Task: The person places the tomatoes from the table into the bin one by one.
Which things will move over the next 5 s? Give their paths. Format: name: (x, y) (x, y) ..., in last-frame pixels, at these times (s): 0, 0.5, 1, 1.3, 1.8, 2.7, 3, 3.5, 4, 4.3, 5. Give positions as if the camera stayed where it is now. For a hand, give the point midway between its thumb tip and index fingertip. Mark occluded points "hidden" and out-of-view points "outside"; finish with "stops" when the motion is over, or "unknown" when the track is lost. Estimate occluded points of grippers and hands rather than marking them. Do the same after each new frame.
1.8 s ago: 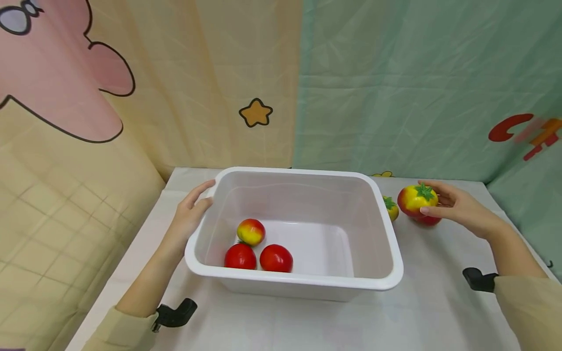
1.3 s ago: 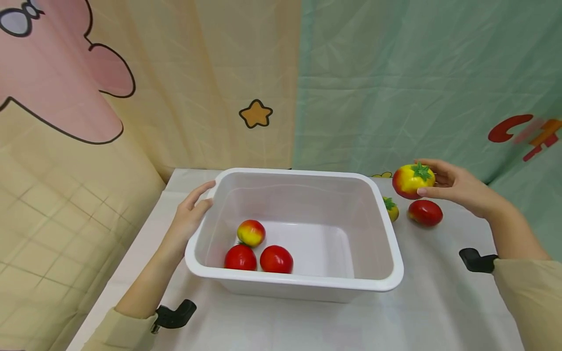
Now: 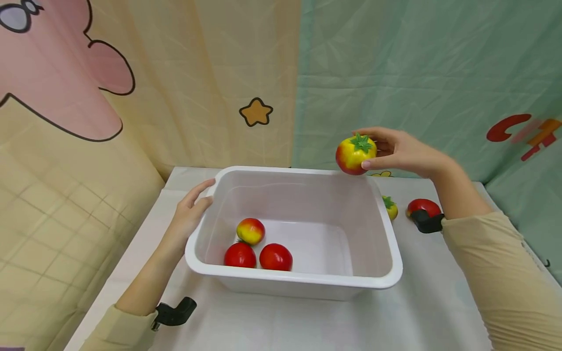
red and yellow tomato: (356, 154) (334, 152) (314, 153) (301, 157) (286, 171) (285, 182) (285, 183) (277, 226) stops
right hand: (358, 149) (334, 146) (314, 146) (301, 152) (285, 166) (282, 179) (282, 179) (298, 167) (351, 152) (375, 159) (412, 177)

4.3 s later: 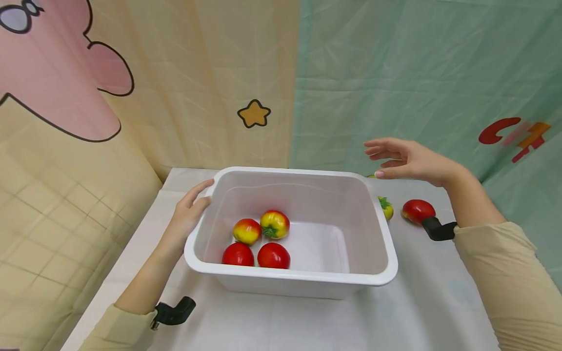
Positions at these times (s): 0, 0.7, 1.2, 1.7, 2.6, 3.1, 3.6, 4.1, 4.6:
right hand: (371, 159) (407, 177) (422, 193) (428, 205) (436, 207) (429, 209) stops

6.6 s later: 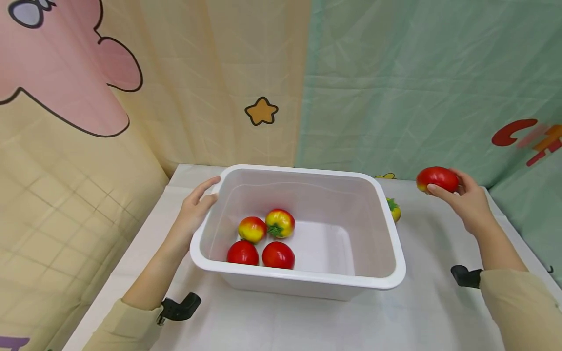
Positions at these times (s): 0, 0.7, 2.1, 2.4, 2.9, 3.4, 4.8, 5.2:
red and yellow tomato: (437, 180) (421, 166) (366, 149) (354, 149) (333, 144) (314, 162) (335, 264) (335, 264)
right hand: (442, 175) (426, 160) (365, 144) (353, 143) (328, 139) (308, 157) (314, 175) (355, 157)

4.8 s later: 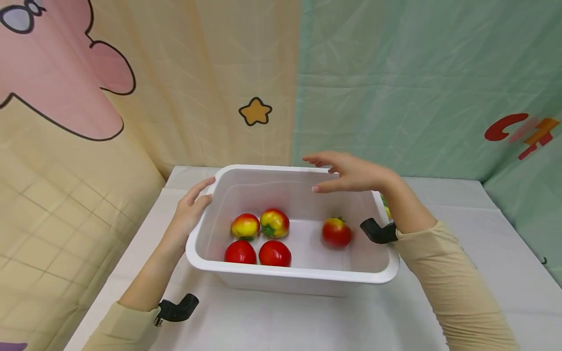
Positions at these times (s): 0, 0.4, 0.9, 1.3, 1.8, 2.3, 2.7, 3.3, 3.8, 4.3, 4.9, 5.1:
right hand: (307, 174) (347, 155) (394, 163) (408, 175) (422, 190) (415, 205) (404, 210) (388, 207) (386, 206) (386, 205) (389, 198) (389, 196)

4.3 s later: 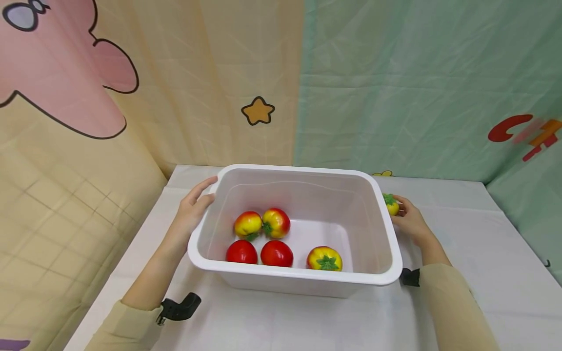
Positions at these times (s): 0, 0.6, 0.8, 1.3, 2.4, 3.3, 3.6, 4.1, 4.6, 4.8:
red and yellow tomato: (390, 205) (390, 199) (391, 198) (392, 189) (397, 166) (372, 145) (364, 141) (350, 143) (344, 146) (345, 141)
right hand: (389, 205) (391, 199) (392, 196) (394, 188) (402, 163) (376, 143) (367, 139) (353, 142) (346, 144) (348, 140)

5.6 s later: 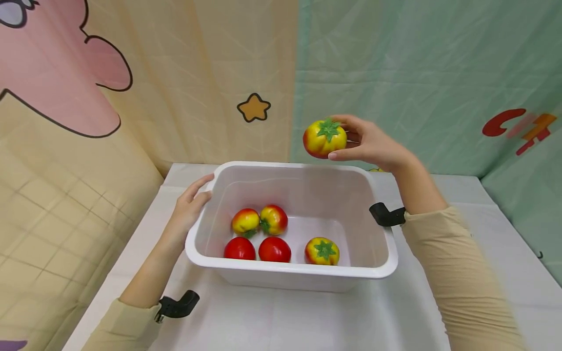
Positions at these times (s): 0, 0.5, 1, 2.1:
red and yellow tomato: (325, 139) (311, 158) (302, 202) (327, 237)
right hand: (327, 139) (313, 157) (308, 170) (345, 155)

